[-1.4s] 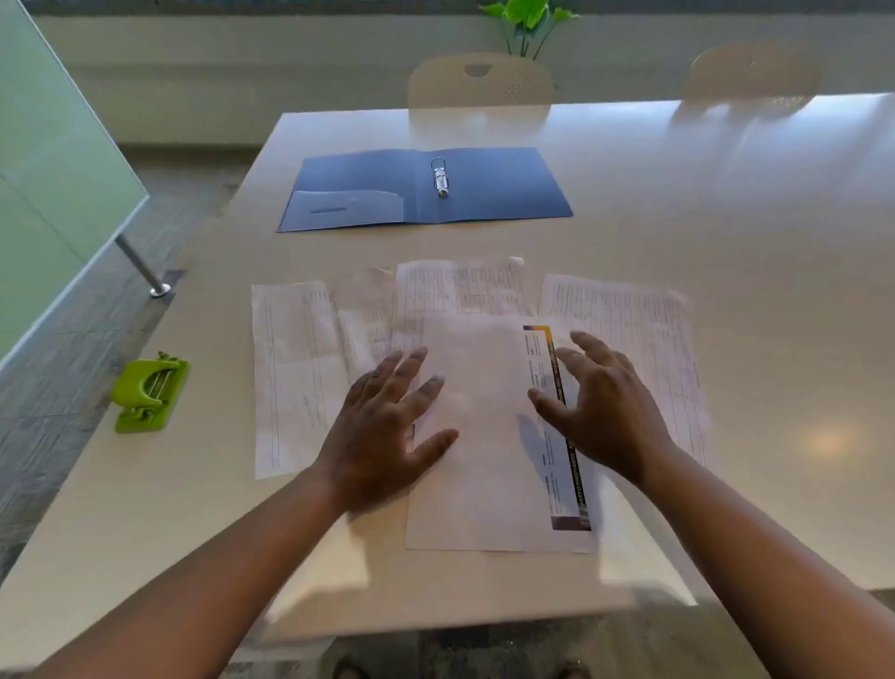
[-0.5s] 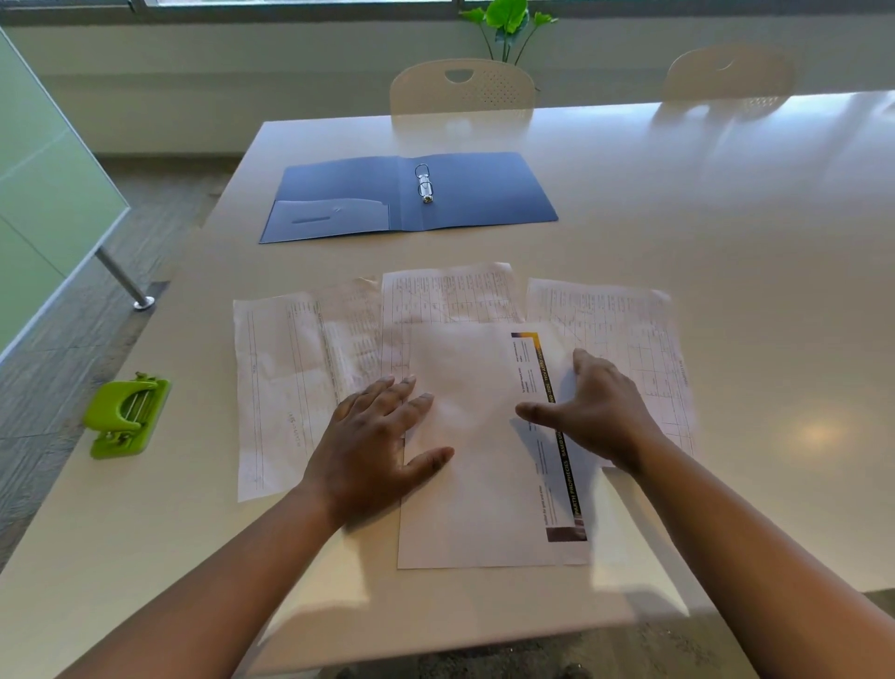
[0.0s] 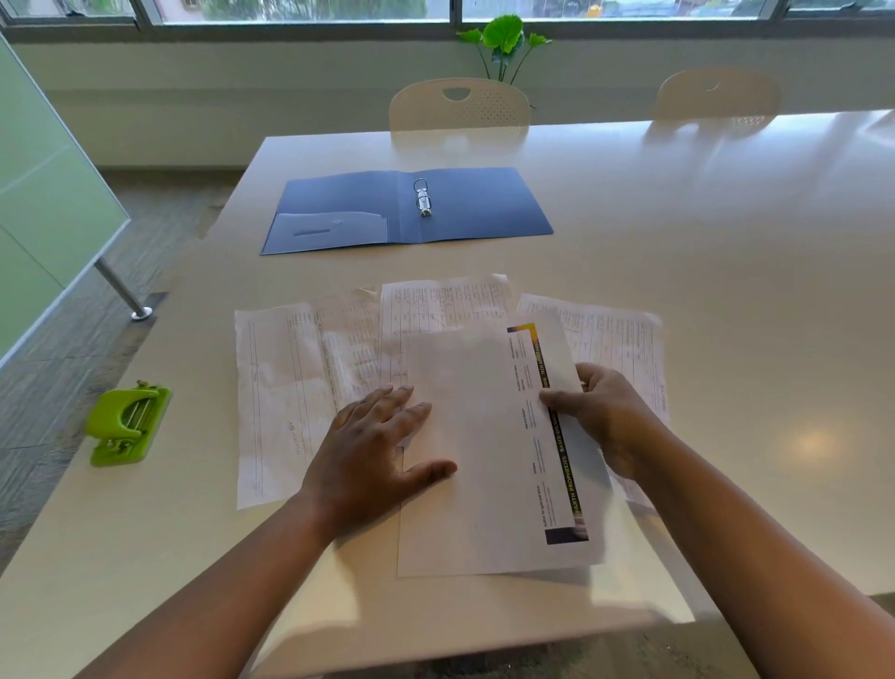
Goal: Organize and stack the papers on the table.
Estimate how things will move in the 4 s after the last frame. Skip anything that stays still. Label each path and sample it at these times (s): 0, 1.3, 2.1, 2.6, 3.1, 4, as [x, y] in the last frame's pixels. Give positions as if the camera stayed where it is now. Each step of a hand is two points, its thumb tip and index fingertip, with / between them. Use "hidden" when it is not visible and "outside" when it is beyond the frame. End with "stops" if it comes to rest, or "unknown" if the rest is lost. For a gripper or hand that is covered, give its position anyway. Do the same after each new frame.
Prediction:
white sheet with black and yellow stripe: [495, 442] [467, 382] [472, 402] [435, 352] [448, 345] hidden
printed table sheet with diagonal line: [613, 357] [613, 357] [638, 387] [706, 328] [671, 311] [503, 337]
left hand: [451, 462]/[425, 395] [397, 367]/[410, 374] [407, 377]/[418, 380] [364, 325]/[375, 352] [377, 314]/[390, 317] [402, 296]/[435, 308]
right hand: [538, 395]/[547, 381] [602, 382]/[652, 357] [659, 365]/[656, 375] [735, 311]/[719, 313] [672, 313]/[665, 315] [550, 328]/[574, 301]

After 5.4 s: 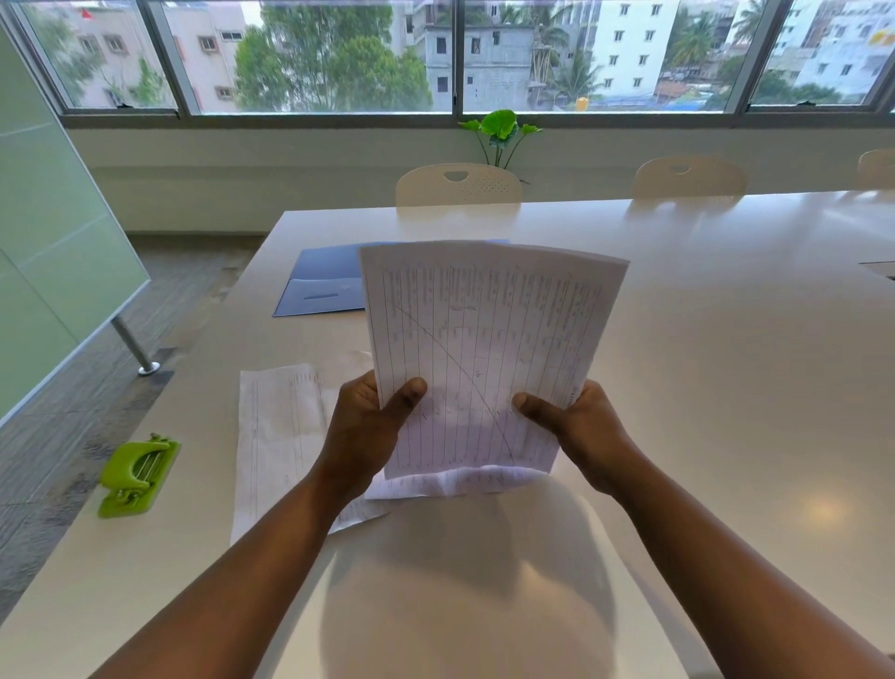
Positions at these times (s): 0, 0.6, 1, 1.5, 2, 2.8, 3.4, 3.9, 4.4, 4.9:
printed table sheet with diagonal line: [478, 361] [498, 381] [489, 402] [483, 410] [526, 389] [568, 341] hidden hidden hidden hidden
printed table sheet with diagonal line: [454, 483] [454, 483] [401, 416] [406, 409] [407, 373] [457, 377] [481, 391] [471, 389] [471, 392] [499, 407]
left hand: [414, 377]/[421, 373] [421, 382]/[410, 378] [404, 401]/[372, 383] [410, 399]/[409, 393] [384, 341]/[392, 330] [393, 348]/[395, 350] [420, 365]/[418, 356] [415, 361]/[415, 356] [407, 369]/[407, 363] [353, 425]/[296, 397]
right hand: [519, 394]/[521, 377] [538, 377]/[540, 383] [528, 406]/[533, 405] [513, 419]/[518, 419] [566, 393]/[563, 398] [538, 374]/[531, 358] [533, 397]/[507, 391] [535, 351]/[499, 357] [519, 392]/[514, 383] [542, 403]/[541, 401]

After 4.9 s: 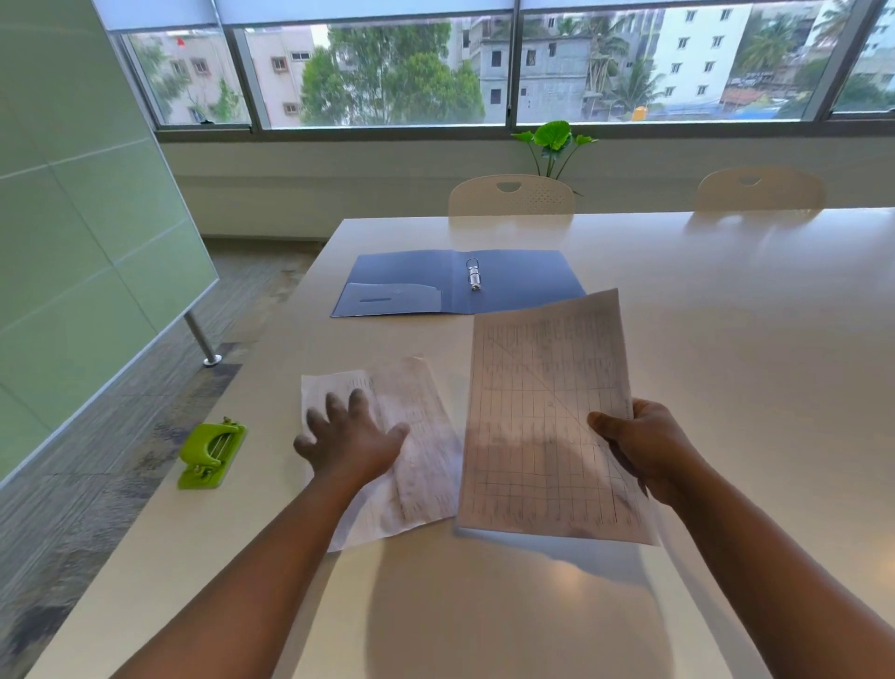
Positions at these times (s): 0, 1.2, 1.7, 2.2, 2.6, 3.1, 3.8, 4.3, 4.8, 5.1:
printed table sheet with diagonal line: [548, 417] [565, 382] [557, 410] hidden hidden hidden hidden hidden hidden hidden
creased lined form sheet: [385, 451] [489, 405] [541, 389] [513, 409] [520, 404] [521, 410] [488, 346] [516, 367] [500, 359] [492, 382]
left hand: [403, 424]/[352, 394] [535, 383]/[534, 335] [519, 333]/[513, 307] [444, 357]/[434, 334] [457, 371]/[421, 341] [455, 376]/[448, 359] [427, 360]/[404, 348] [400, 366]/[382, 347] [418, 360]/[413, 353] [426, 393]/[406, 377]
right hand: [592, 416]/[591, 414] [552, 397]/[547, 400] [560, 414]/[556, 411] [567, 411]/[558, 397] [567, 404]/[559, 397] [578, 379]/[548, 393] [532, 413]/[543, 380] [593, 387]/[590, 367] [580, 384]/[573, 375] [558, 414]/[555, 395]

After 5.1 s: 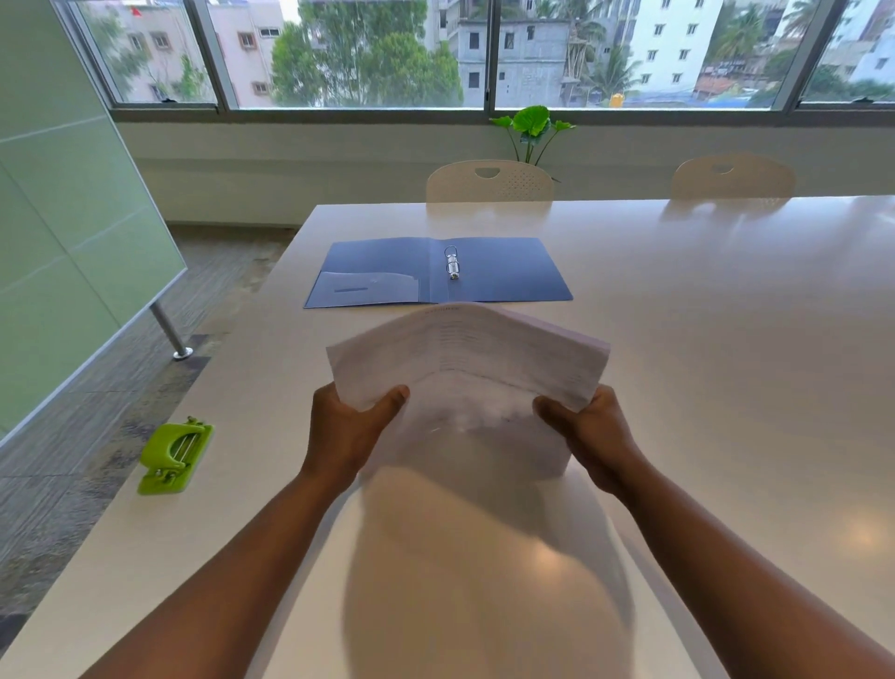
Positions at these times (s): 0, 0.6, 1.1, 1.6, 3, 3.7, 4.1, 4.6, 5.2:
creased lined form sheet: [468, 378] [465, 381] [475, 390] [472, 395] [462, 378] [465, 369] [474, 403] [470, 420] [466, 468]
left hand: [403, 387]/[382, 370] [407, 394]/[382, 366] [397, 393]/[395, 353] [394, 383]/[392, 364] [413, 366]/[408, 342] [427, 378]/[414, 349] [424, 407]/[432, 374] [426, 410]/[429, 397] [356, 323]/[373, 321]
right hand: [538, 405]/[534, 387] [530, 410]/[534, 381] [547, 405]/[541, 374] [543, 416]/[535, 382] [521, 403]/[512, 373] [500, 382]/[500, 372] [506, 399]/[501, 385] [501, 407]/[491, 400] [494, 446]/[481, 439]

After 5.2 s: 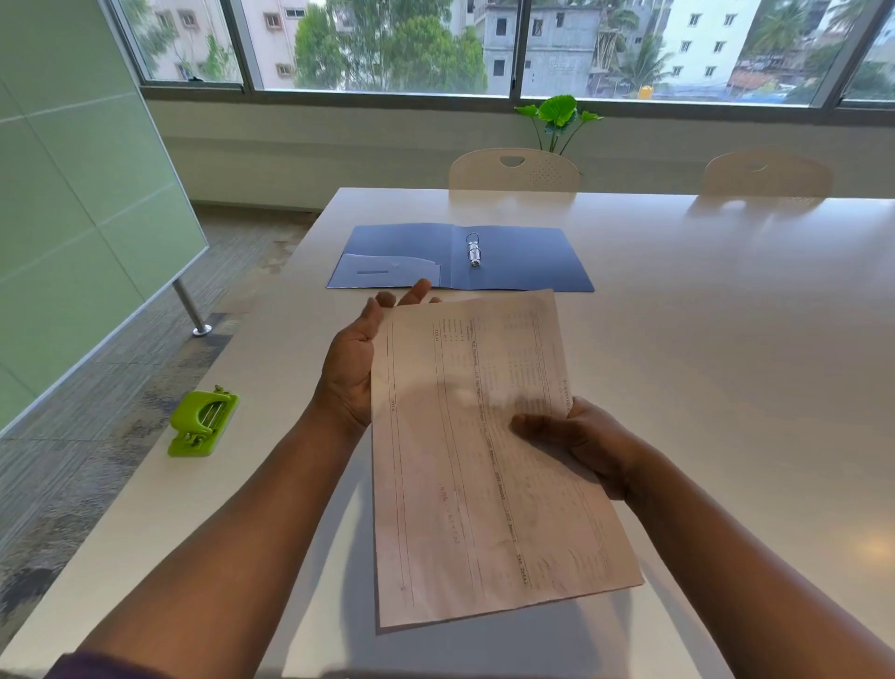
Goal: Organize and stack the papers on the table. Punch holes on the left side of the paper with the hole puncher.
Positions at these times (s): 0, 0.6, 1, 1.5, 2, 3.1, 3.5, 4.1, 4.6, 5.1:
creased lined form sheet: [487, 448] [484, 451] [482, 455] [495, 422] [460, 423] [336, 417] [447, 406] [531, 422] [526, 419] [520, 413]
green hole puncher: [203, 421] [203, 421] [203, 421] [203, 421] [203, 421] [218, 424] [330, 408] [435, 408] [439, 412] [441, 413]
left hand: [385, 301]/[401, 299] [389, 302]/[403, 310] [385, 300]/[400, 309] [435, 403]/[438, 392] [375, 418]/[365, 410] [211, 393]/[208, 409] [327, 380]/[319, 399] [424, 380]/[410, 416] stops
right hand: [516, 427]/[502, 421] [516, 424]/[503, 422] [514, 424]/[503, 421] [523, 399]/[520, 409] [493, 405]/[485, 417] [374, 397]/[370, 403] [482, 393]/[481, 396] [555, 404]/[559, 407] [551, 399]/[550, 402] [544, 392]/[543, 393]

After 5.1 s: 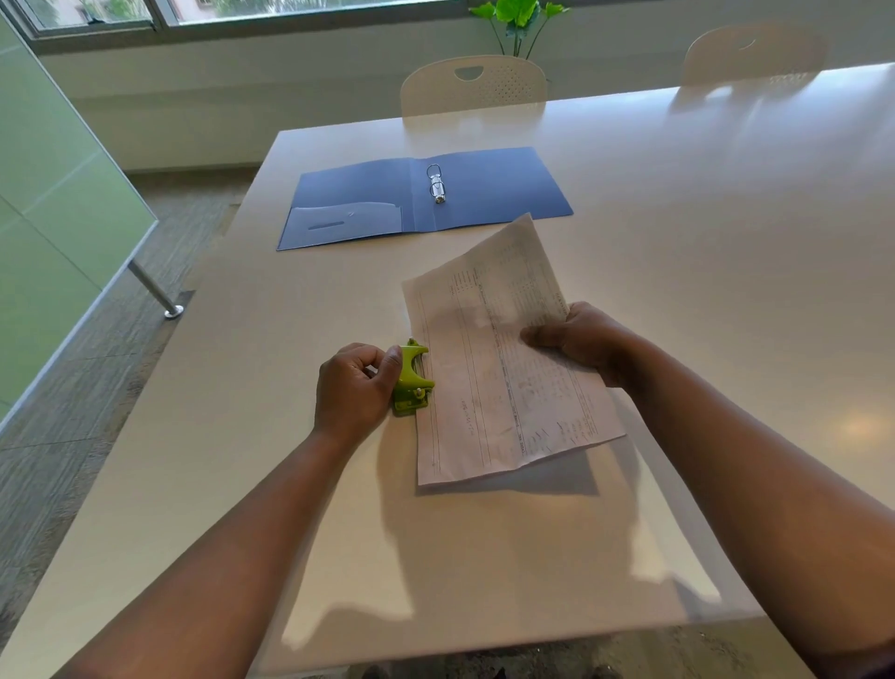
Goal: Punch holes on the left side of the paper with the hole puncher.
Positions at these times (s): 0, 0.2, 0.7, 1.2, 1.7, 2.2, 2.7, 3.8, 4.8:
creased lined form sheet: [501, 361] [500, 364] [498, 361] [500, 361] [499, 363] [503, 365] [502, 365] [562, 369] [710, 365]
left hand: [395, 347]/[383, 384] [397, 348]/[387, 386] [396, 349]/[385, 388] [396, 350]/[390, 384] [414, 351]/[403, 366] [416, 367]/[388, 376] [416, 369]/[385, 389] [431, 342]/[369, 360] [642, 340]/[634, 328]
right hand: [524, 335]/[524, 337] [523, 342]/[523, 343] [518, 342]/[522, 344] [519, 344]/[522, 345] [517, 345]/[521, 344] [520, 345]/[526, 344] [519, 343]/[524, 342] [589, 348]/[586, 347] [769, 335]/[759, 311]

